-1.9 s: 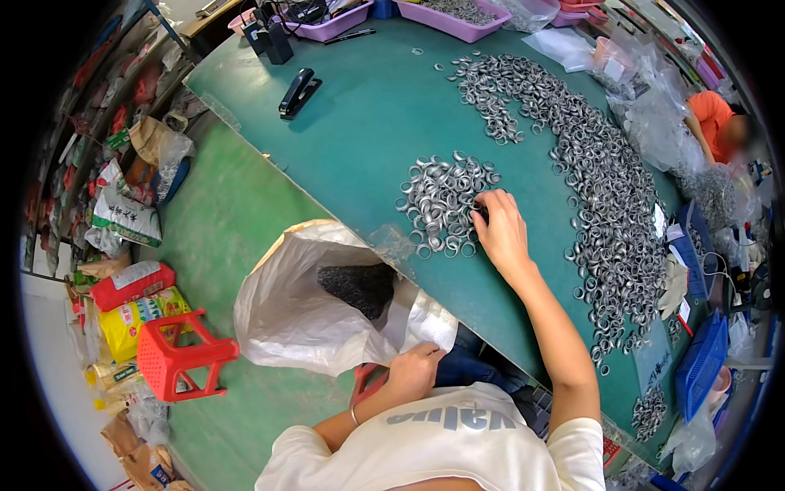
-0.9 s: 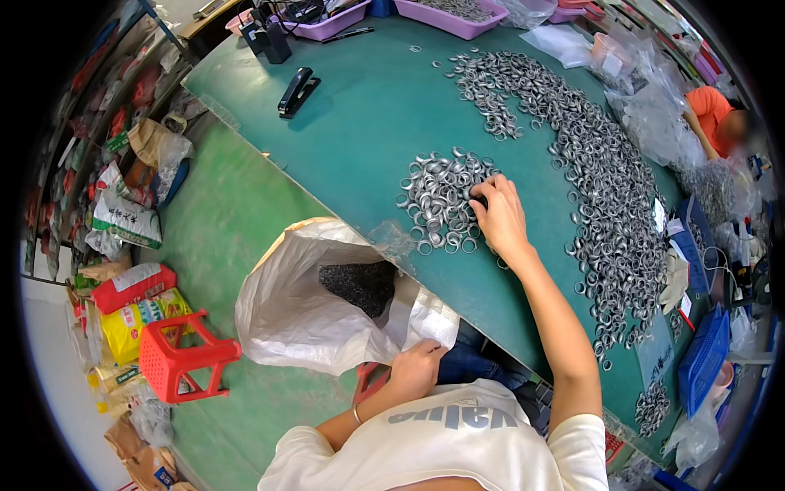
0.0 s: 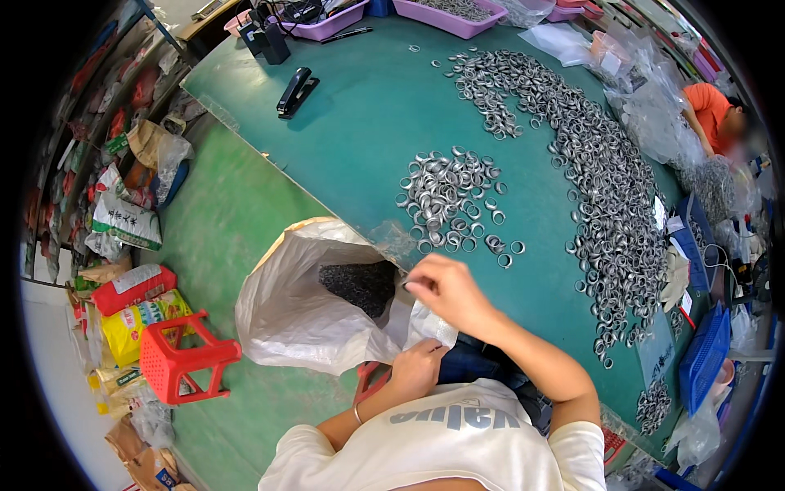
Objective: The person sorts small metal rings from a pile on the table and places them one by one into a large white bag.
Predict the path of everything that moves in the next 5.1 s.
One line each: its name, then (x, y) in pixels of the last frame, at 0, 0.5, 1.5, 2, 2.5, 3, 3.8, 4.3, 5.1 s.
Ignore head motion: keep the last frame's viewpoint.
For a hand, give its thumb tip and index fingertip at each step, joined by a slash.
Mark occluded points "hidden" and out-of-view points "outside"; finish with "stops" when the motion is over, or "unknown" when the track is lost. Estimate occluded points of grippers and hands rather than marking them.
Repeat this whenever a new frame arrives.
silver metal ring: hidden hidden hidden hidden (505, 261) (505, 261) (505, 261) (505, 261) (498, 243)
silver metal ring: hidden hidden hidden (453, 243) (427, 262) hidden hidden hidden hidden
right hand: (411, 288)/(412, 281) (463, 231)/(465, 226) (444, 268)/(446, 259) (456, 246)/(460, 242) (431, 273)/(436, 264) (448, 255)/(451, 244) (502, 259)/(502, 253) (396, 313)/(392, 300) (500, 239)/(490, 240)

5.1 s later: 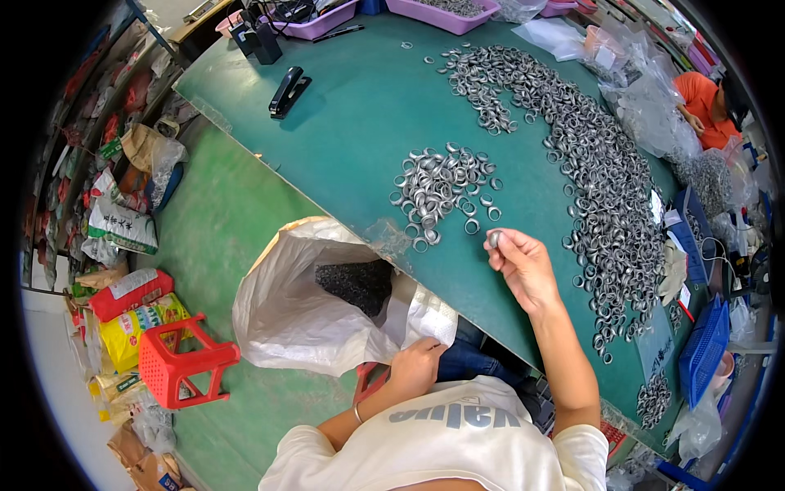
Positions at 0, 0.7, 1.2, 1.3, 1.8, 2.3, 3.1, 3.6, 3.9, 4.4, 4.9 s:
silver metal ring: (494, 239) (518, 256) (522, 281) (524, 284) (540, 310) (539, 297) hidden hidden hidden hidden hidden
silver metal ring: (514, 243) (514, 243) (514, 243) (514, 243) (514, 243) (514, 243) (514, 243) (514, 243) (520, 244) (504, 259) (507, 261)
left hand: (435, 358)/(446, 348) (436, 358)/(447, 349) (436, 355)/(446, 349) (437, 356)/(446, 349) (436, 358)/(446, 349) (433, 356)/(443, 350) (423, 355)/(428, 353) (433, 355)/(438, 352) (437, 354)/(445, 348) stops
right hand: (497, 236)/(486, 236) (519, 253)/(507, 256) (525, 280)/(506, 281) (526, 282)/(507, 285) (541, 306)/(523, 321) (538, 292)/(520, 300) (688, 232)/(689, 237) (631, 214)/(632, 202) (519, 262)/(518, 241) (506, 271)/(507, 260) (509, 267)/(508, 256)

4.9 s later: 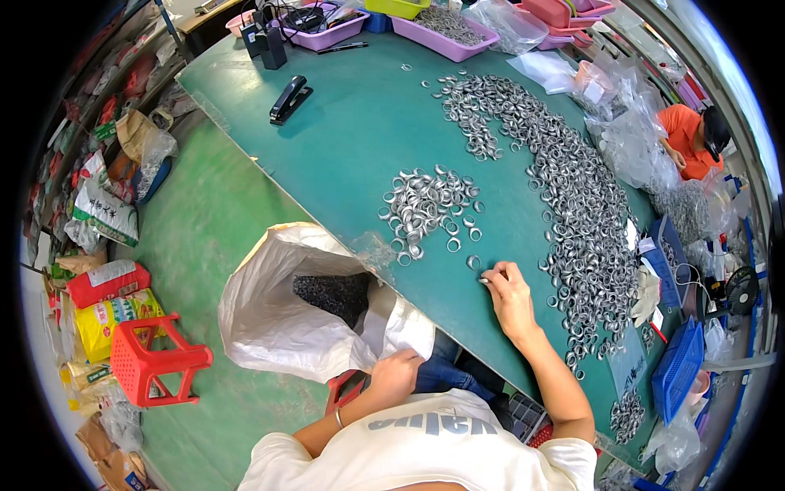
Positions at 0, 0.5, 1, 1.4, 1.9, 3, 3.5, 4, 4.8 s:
silver metal ring: hidden hidden hidden hidden hidden hidden (487, 259) (369, 308) hidden
right hand: (486, 285)/(485, 275) (424, 257)/(419, 235) (457, 250)/(453, 230) (486, 267)/(487, 264) (467, 264)/(475, 256) (484, 265)/(478, 255) (493, 264)/(490, 255) (403, 309)/(398, 297) (495, 280)/(496, 269)

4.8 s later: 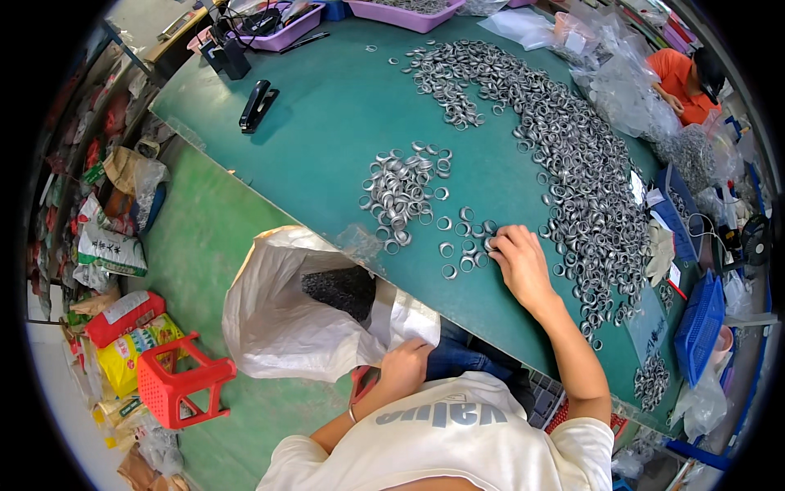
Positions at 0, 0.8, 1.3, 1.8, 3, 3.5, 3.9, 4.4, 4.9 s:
silver metal ring: (482, 259) (484, 256) (427, 279) hidden hidden hidden hidden hidden hidden
silver metal ring: (444, 222) (444, 222) (444, 222) (444, 222) (444, 222) (444, 219) (379, 289) hidden hidden
silver metal ring: hidden hidden hidden hidden hidden hidden hidden (466, 225) (448, 247)
right hand: (494, 255)/(493, 243) (489, 260)/(487, 248) (436, 285)/(429, 275) (470, 261)/(471, 251) (451, 285)/(455, 275) (447, 231)/(447, 221) (393, 301)/(389, 290) (469, 238)/(467, 229) (451, 259)/(453, 253)

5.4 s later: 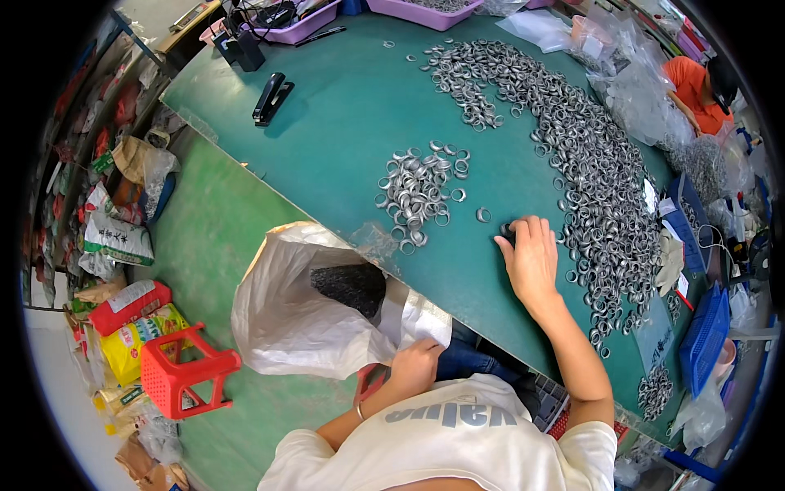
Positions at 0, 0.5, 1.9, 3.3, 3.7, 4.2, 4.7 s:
silver metal ring: (482, 214) (482, 216) (481, 211) (357, 305) hidden hidden hidden
right hand: (504, 239)/(512, 231) (482, 226)/(487, 220) (481, 222)/(486, 214) (397, 284)/(397, 273) (434, 235)/(438, 227) (409, 280)/(412, 270) (420, 248)/(418, 237)

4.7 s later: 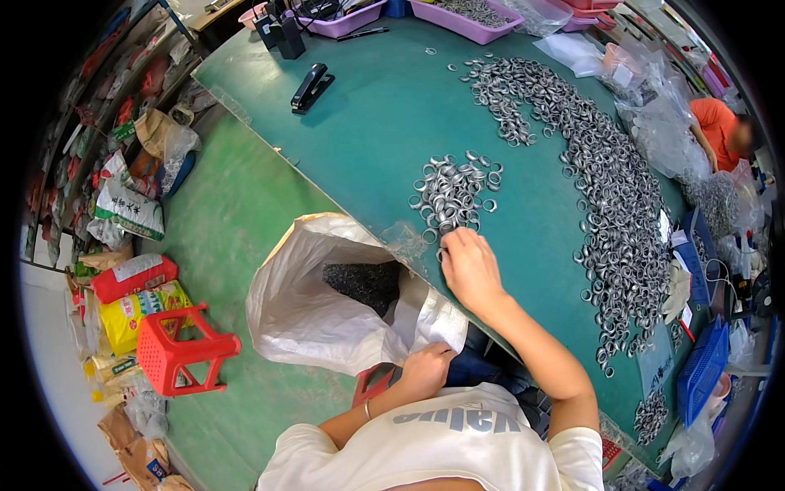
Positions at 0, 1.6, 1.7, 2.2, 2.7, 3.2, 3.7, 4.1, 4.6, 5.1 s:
silver metal ring: hidden (472, 213) (472, 213) (420, 276) hidden hidden hidden hidden hidden hidden
silver metal ring: hidden hidden hidden hidden hidden hidden hidden (486, 217) (435, 260) hidden
right hand: (447, 253)/(445, 242) (474, 215)/(477, 203) (476, 214)/(479, 205) (435, 270)/(431, 263) (487, 203)/(487, 198) (486, 222)/(483, 216) (470, 224)/(471, 210) (486, 221)/(487, 212) (438, 263)/(436, 252) (470, 214)/(476, 211)

